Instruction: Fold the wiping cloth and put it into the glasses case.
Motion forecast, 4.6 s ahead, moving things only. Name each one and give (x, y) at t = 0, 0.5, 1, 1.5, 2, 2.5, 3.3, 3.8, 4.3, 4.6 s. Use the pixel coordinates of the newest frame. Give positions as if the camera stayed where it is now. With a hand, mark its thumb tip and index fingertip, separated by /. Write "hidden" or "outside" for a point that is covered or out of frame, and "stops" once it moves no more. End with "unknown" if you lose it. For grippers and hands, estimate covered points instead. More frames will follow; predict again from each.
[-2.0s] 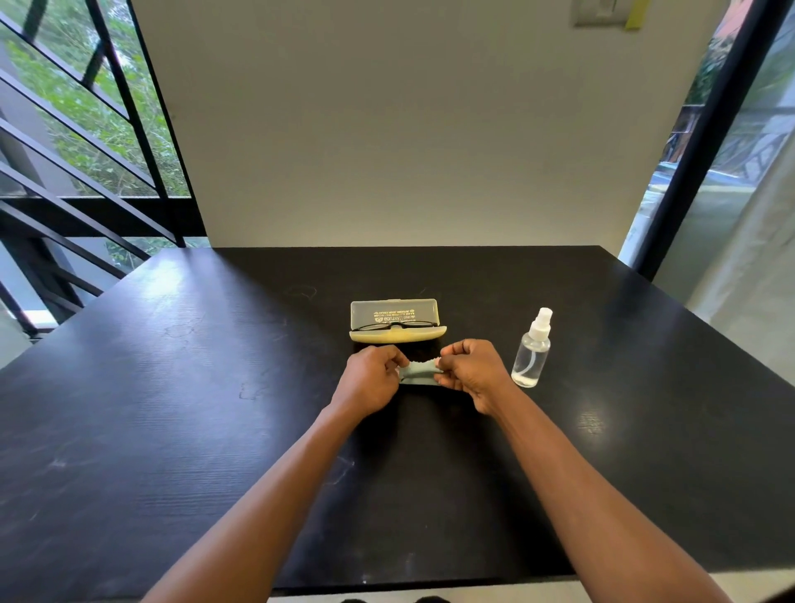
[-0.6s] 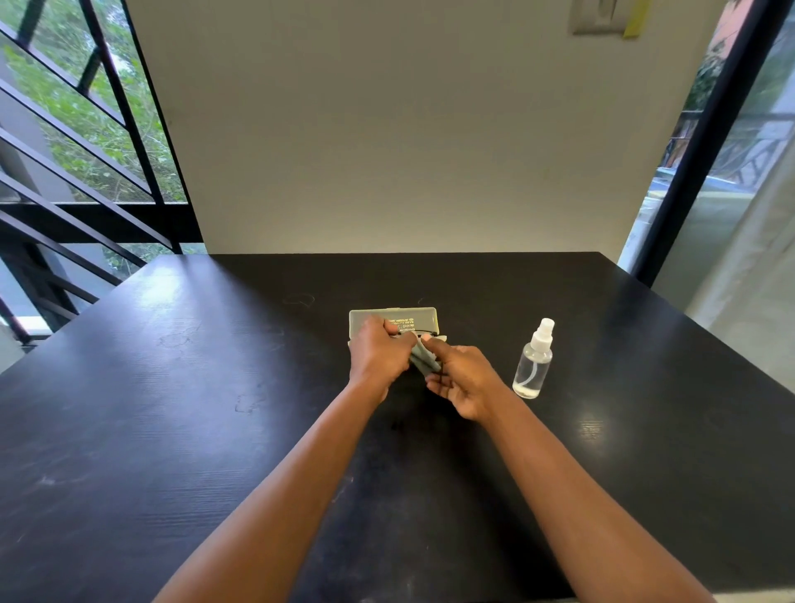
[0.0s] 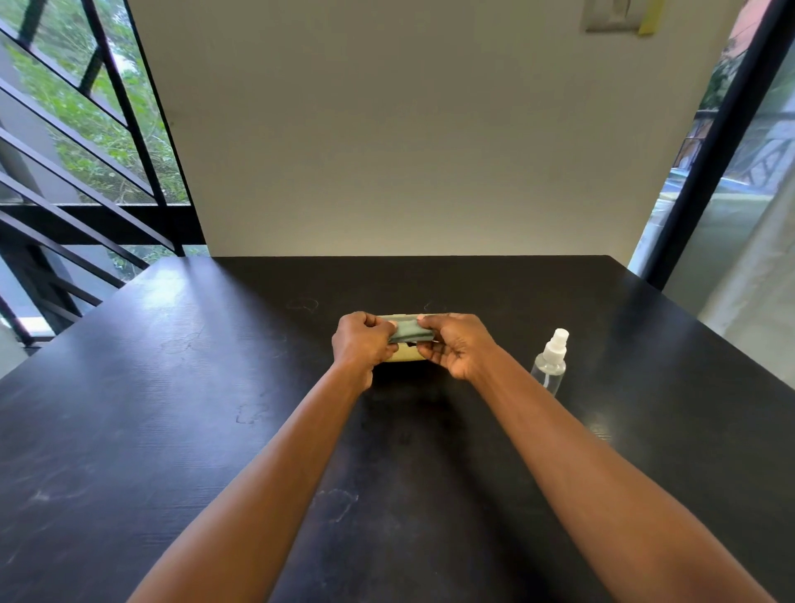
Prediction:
pale green wiping cloth: (410, 331) (402, 318) (399, 316) (400, 317) (398, 322) (402, 342) stops
left hand: (390, 324)/(388, 325) (387, 309)/(379, 307) (389, 305)/(380, 303) (381, 315)/(388, 310) (379, 318)/(386, 311) (381, 337)/(386, 339) (382, 341)/(387, 338) (377, 339)/(381, 334) (348, 360)/(359, 352) (350, 363)/(361, 355)
right hand: (415, 321)/(421, 320) (406, 315)/(416, 307) (405, 315)/(413, 302) (412, 315)/(413, 305) (408, 319)/(409, 314) (416, 336)/(413, 337) (426, 325)/(424, 312) (435, 316)/(426, 305) (441, 311)/(431, 302) (445, 322)/(433, 312)

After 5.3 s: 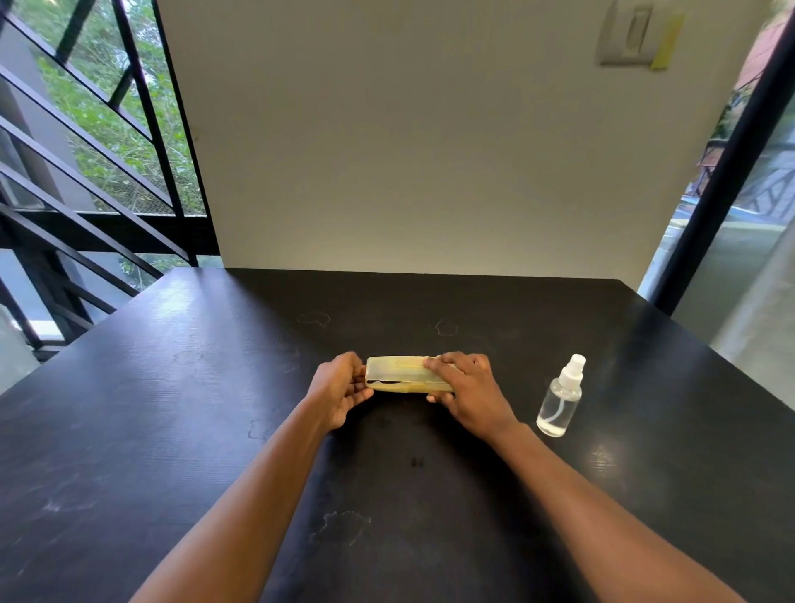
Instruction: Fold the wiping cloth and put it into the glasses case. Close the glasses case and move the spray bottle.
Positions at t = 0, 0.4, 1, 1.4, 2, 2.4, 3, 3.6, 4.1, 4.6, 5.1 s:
yellow glasses case with translucent lid: (409, 374) (408, 372) (410, 371) (410, 373) (414, 378) (417, 383) (420, 400) stops
left hand: (364, 361)/(371, 368) (389, 385)/(391, 348) (388, 379)/(391, 349) (388, 380)/(390, 353) (382, 367)/(370, 355) (371, 373)/(365, 370) (369, 383)/(364, 378) (365, 375)/(355, 375) (455, 333)/(446, 327) (542, 369)/(533, 356) (554, 393)/(550, 373)
right hand: (431, 390)/(426, 357) (428, 382)/(424, 351) (428, 382)/(424, 349) (430, 384)/(425, 351) (445, 361)/(450, 357) (461, 360)/(455, 367) (469, 375)/(462, 385) (471, 372)/(465, 383) (501, 301)/(491, 303) (596, 348)/(584, 347) (578, 385)/(566, 373)

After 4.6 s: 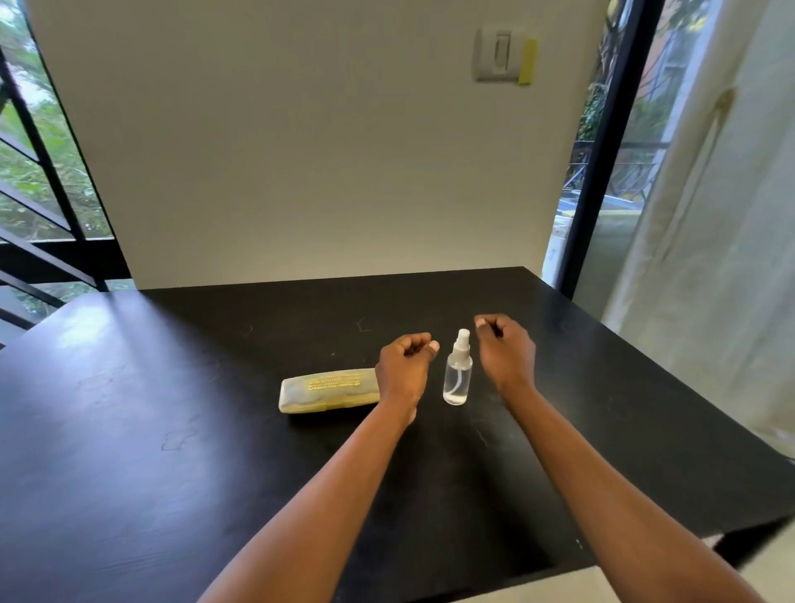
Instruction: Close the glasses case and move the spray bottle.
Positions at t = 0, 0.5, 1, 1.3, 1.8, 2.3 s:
small clear spray bottle: (458, 370) (457, 369) (413, 359) (401, 360) stops
left hand: (437, 347)/(431, 337) (451, 367)/(448, 350) (407, 355)/(403, 340) (395, 356)/(394, 344) (392, 360)/(391, 347) (382, 352)/(378, 339)
right hand: (480, 323)/(473, 324) (471, 357)/(461, 348) (426, 348)/(417, 340) (414, 350)/(404, 341) (410, 353)/(399, 345) (422, 343)/(417, 333)

